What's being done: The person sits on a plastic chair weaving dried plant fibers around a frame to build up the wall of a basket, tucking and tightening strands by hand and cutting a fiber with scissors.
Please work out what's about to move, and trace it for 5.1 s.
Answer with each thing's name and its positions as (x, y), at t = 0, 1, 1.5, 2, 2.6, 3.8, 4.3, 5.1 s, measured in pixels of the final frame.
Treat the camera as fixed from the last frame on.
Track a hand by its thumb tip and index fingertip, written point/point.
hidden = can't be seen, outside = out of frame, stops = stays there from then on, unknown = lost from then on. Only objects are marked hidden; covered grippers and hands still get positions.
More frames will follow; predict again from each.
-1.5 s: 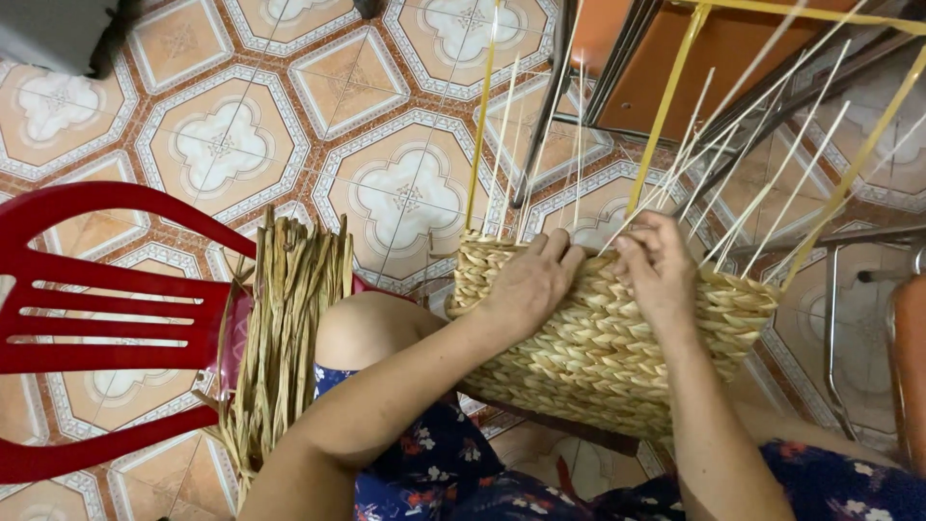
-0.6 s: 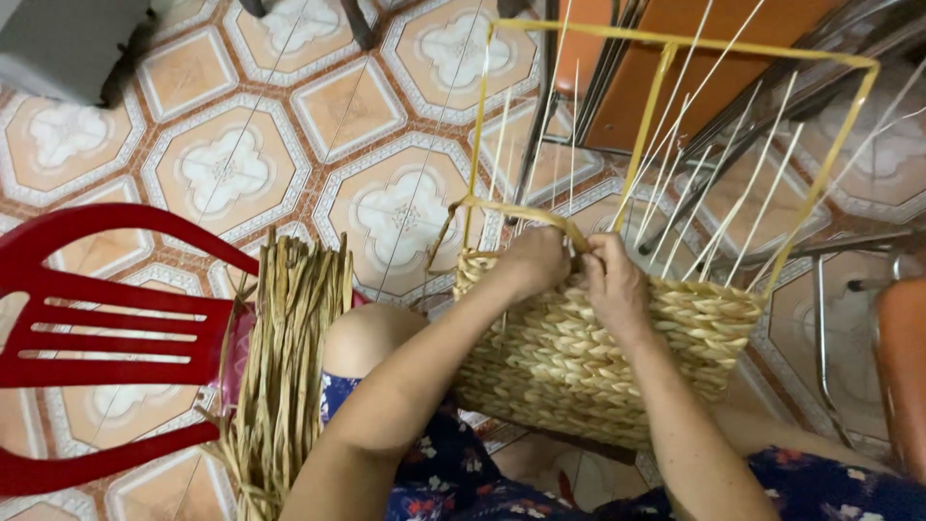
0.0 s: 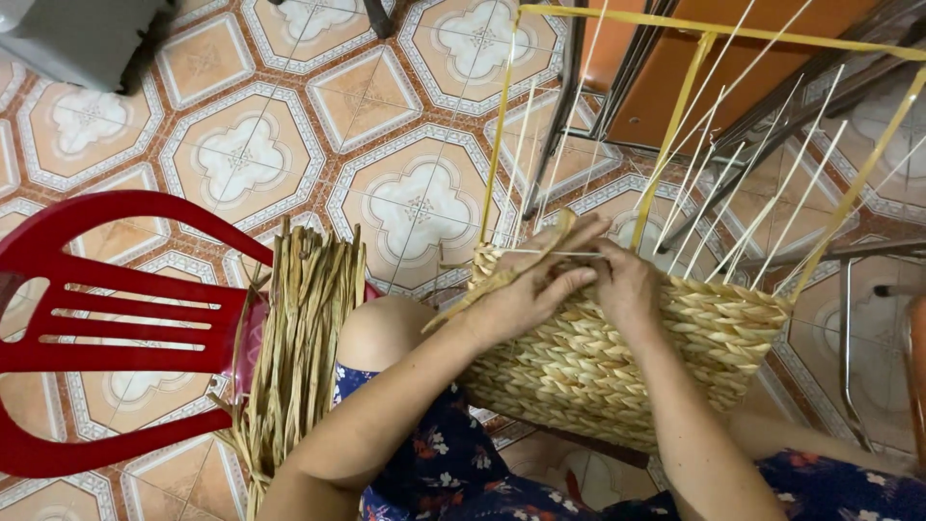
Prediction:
short dried fiber strand: (506, 275) (438, 252) (578, 232) (533, 319) (512, 237) (466, 251) (530, 239) (528, 246)
left hand: (586, 262)/(598, 224) (565, 261)/(557, 241) (583, 277)/(579, 270) (553, 287)/(543, 253) (518, 211)/(537, 237) (552, 294)/(536, 261) (525, 245)/(530, 231) (541, 250)/(533, 233)
right hand: (594, 259)/(586, 247) (577, 263)/(578, 254) (590, 255)/(587, 245) (581, 250)/(583, 245) (567, 254)/(569, 252) (585, 242)/(588, 236) (560, 244)/(560, 240) (557, 247)/(553, 242)

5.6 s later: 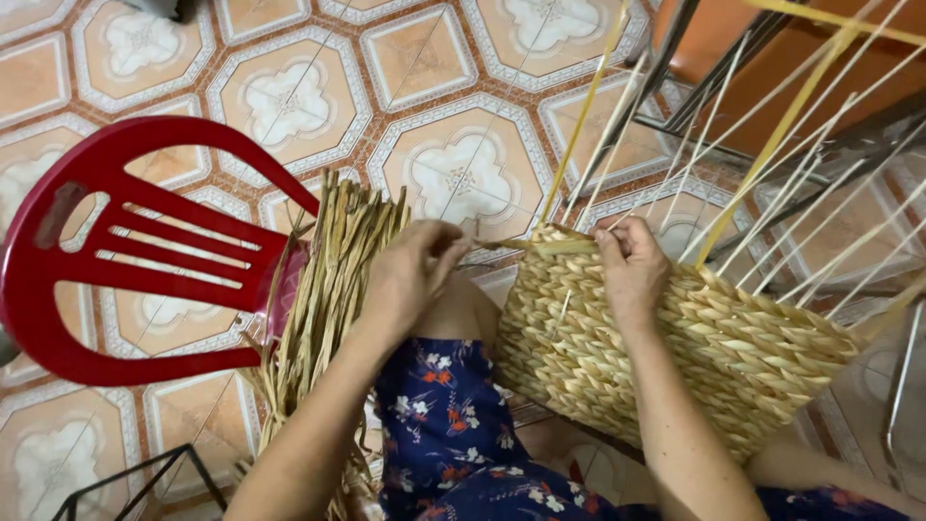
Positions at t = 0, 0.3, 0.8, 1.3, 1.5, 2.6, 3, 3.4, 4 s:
woven basket on yellow wire frame: (663, 330) (640, 322) (621, 319) (625, 312) (626, 317) (643, 329) (651, 322) stops
short dried fiber strand: (538, 247) (532, 248) (532, 242) (532, 244) (533, 244) (533, 250) (484, 235) stops
left hand: (464, 254)/(456, 239) (377, 361)/(374, 338) (391, 275)/(393, 271) (351, 225)/(335, 234) (353, 225)/(348, 229) unknown
right hand: (603, 233)/(604, 232) (602, 233)/(604, 233) (605, 227)/(605, 226) (603, 229)/(606, 230) (604, 229)/(604, 227) (611, 233)/(615, 230) (612, 242)/(613, 239) (608, 259)/(614, 258) (609, 228)/(612, 230)

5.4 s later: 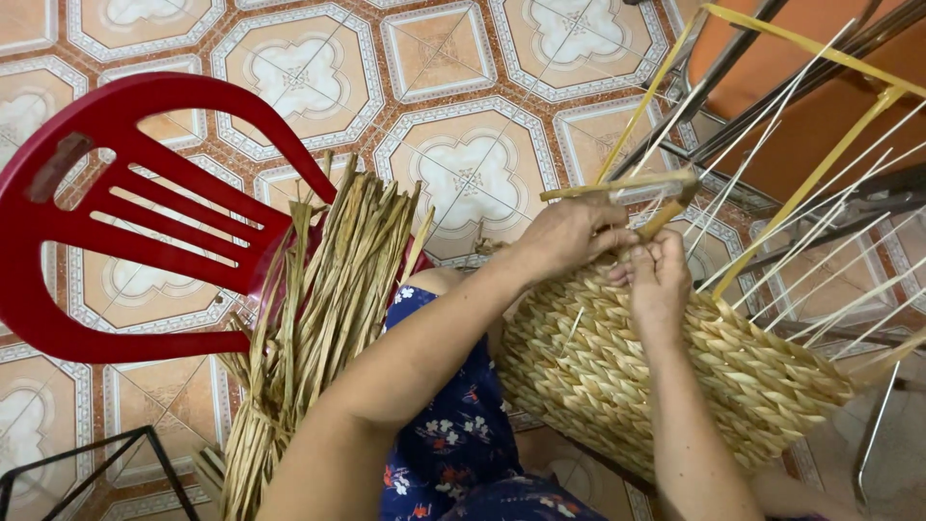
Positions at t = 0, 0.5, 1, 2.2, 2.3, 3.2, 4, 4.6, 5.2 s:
long dried fiber strand: (658, 217) (577, 242) hidden (501, 156) (540, 200) (552, 250) (579, 184) (525, 260) (525, 260)
tapered dried fiber strand: hidden hidden hidden hidden hidden hidden hidden (604, 123) (479, 146)
left hand: (630, 237)/(622, 231) (554, 236)/(546, 224) (570, 239)/(573, 225) (551, 165)/(574, 191) (571, 179)/(601, 198) (567, 237)/(556, 217) (577, 201)/(567, 199) (576, 196)/(582, 206) (514, 159)/(529, 173)
right hand: (639, 245)/(636, 238) (608, 246)/(608, 237) (591, 263)/(599, 239) (603, 236)/(599, 232) (597, 235)/(593, 225) (602, 228)/(607, 229) (586, 216)/(591, 211) (583, 226)/(578, 227) (595, 201)/(587, 192)

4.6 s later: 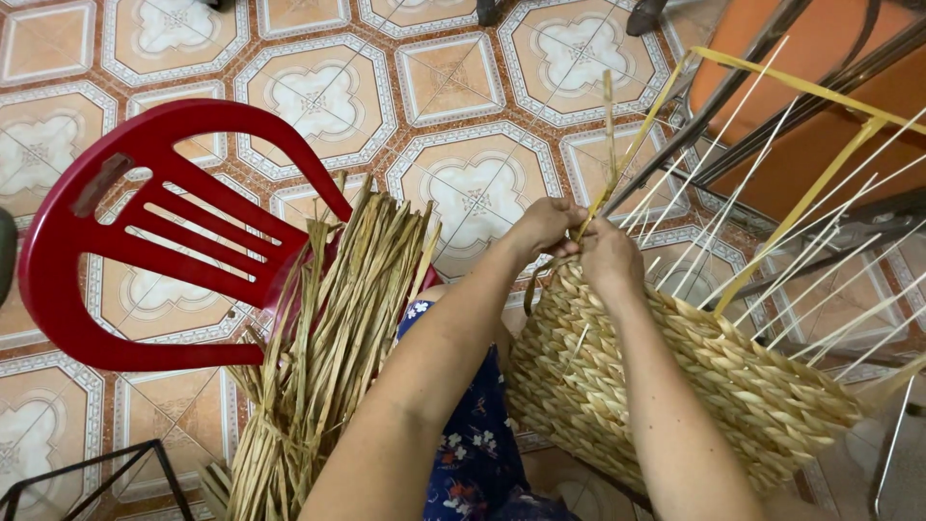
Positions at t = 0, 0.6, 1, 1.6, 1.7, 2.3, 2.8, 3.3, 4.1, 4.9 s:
long dried fiber strand: (535, 278) (535, 278) (535, 256) (489, 234) (498, 230) (591, 250) (686, 251) (664, 321) (755, 287) (754, 302)
tapered dried fiber strand: (609, 145) (488, 164) (531, 204) (500, 175) (496, 176) (510, 197) (499, 168) (502, 175) (506, 190) (502, 191)
left hand: (581, 214)/(587, 223) (522, 178)/(536, 191) (557, 275)/(533, 287) (554, 241)/(553, 247) (552, 239)/(555, 246) (575, 233)/(581, 240) (574, 231)/(563, 236) (567, 230)/(568, 242) (566, 237)/(571, 249) (568, 239)/(568, 253)
right hand: (589, 243)/(584, 243) (601, 219)/(593, 210) (573, 224)/(575, 231) (552, 216)/(552, 210) (556, 219)/(553, 213) (603, 241)/(627, 217) (623, 272)/(615, 261) (715, 375)/(711, 363) outside outside

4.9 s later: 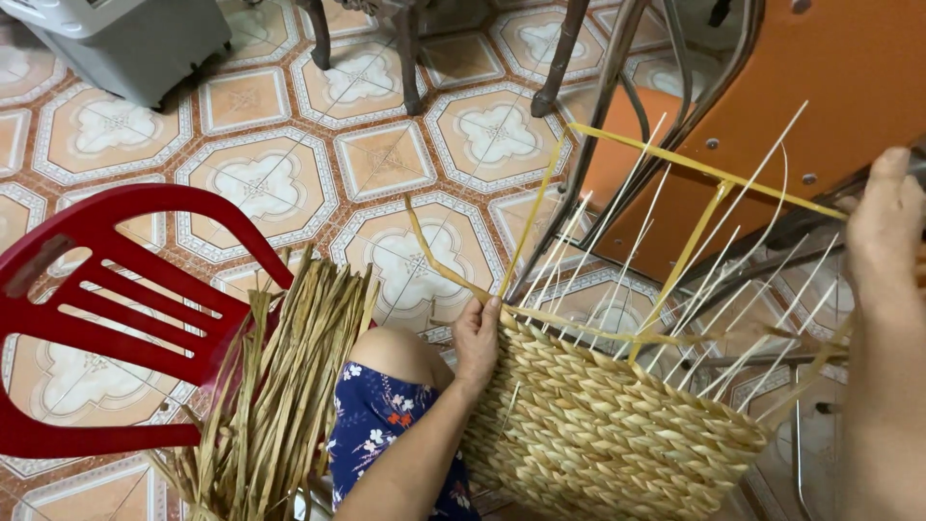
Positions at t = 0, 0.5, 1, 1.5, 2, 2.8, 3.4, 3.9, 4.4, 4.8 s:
woven basket on yellow wire frame: (608, 408) (605, 410) (627, 400) (608, 378) (610, 393) (603, 374) (596, 381) (595, 387) stops
long dried fiber strand: (651, 337) (621, 353) (648, 334) (658, 335) (646, 351) (627, 336) (579, 299) (556, 309) (570, 288) (605, 284)
tapered dried fiber strand: (433, 263) (441, 253) (414, 239) (435, 236) (412, 254) (534, 261) (529, 315) (525, 359) (533, 369) (520, 348)
left hand: (495, 300)/(499, 313) (502, 302)/(510, 308) (483, 276)/(492, 284) (496, 268)/(500, 281) (484, 284)/(490, 288) (504, 297)/(507, 280) (514, 287)/(513, 278) (515, 290)/(511, 283) (513, 298)/(511, 285) (521, 291)/(520, 285)

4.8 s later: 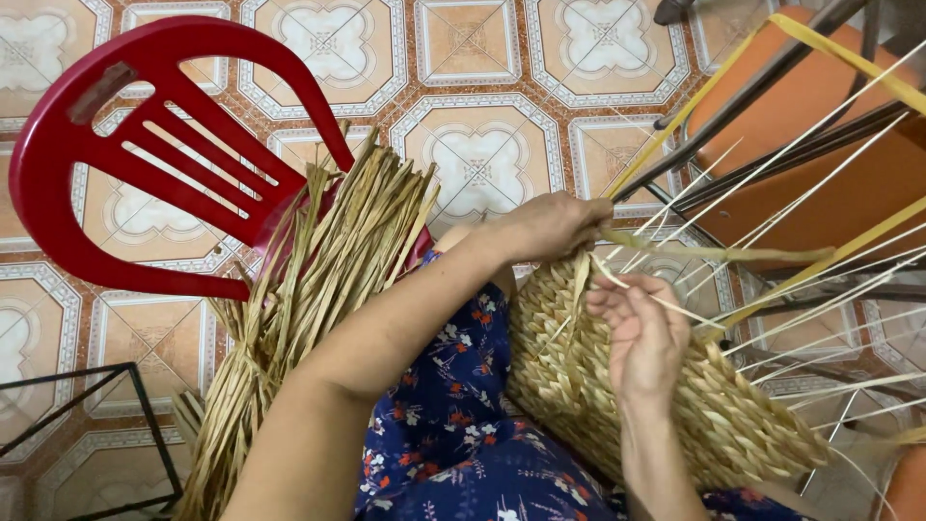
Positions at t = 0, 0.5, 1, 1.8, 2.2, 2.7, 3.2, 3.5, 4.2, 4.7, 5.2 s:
woven basket on yellow wire frame: (651, 369) (651, 362) (653, 368) (653, 373) (659, 374) (658, 377) (657, 375) (658, 382) stops
long dried fiber strand: (709, 253) (626, 276) (622, 287) hidden hidden hidden hidden hidden hidden hidden hidden
tapered dried fiber strand: (579, 297) (587, 319) (586, 294) (683, 262) (668, 288) (647, 304) hidden hidden hidden hidden hidden
left hand: (600, 234)/(601, 227) (608, 233)/(609, 238) (607, 230)/(608, 229) (604, 254)/(604, 247) (612, 246)/(614, 246) (614, 246)/(617, 236) (622, 256)/(614, 239) (621, 278)/(619, 265) (628, 260)/(623, 259) (639, 269)/(642, 268) (640, 278)/(634, 266)
right hand: (643, 281)/(633, 272) (633, 300)/(648, 295) (576, 324)/(593, 320) (636, 268)/(631, 259) (662, 316)/(656, 297) (660, 330)/(665, 332) (585, 318)/(601, 305) (681, 334)/(673, 318) (632, 300)/(634, 297) (655, 334)/(671, 343) (632, 342)/(635, 336)

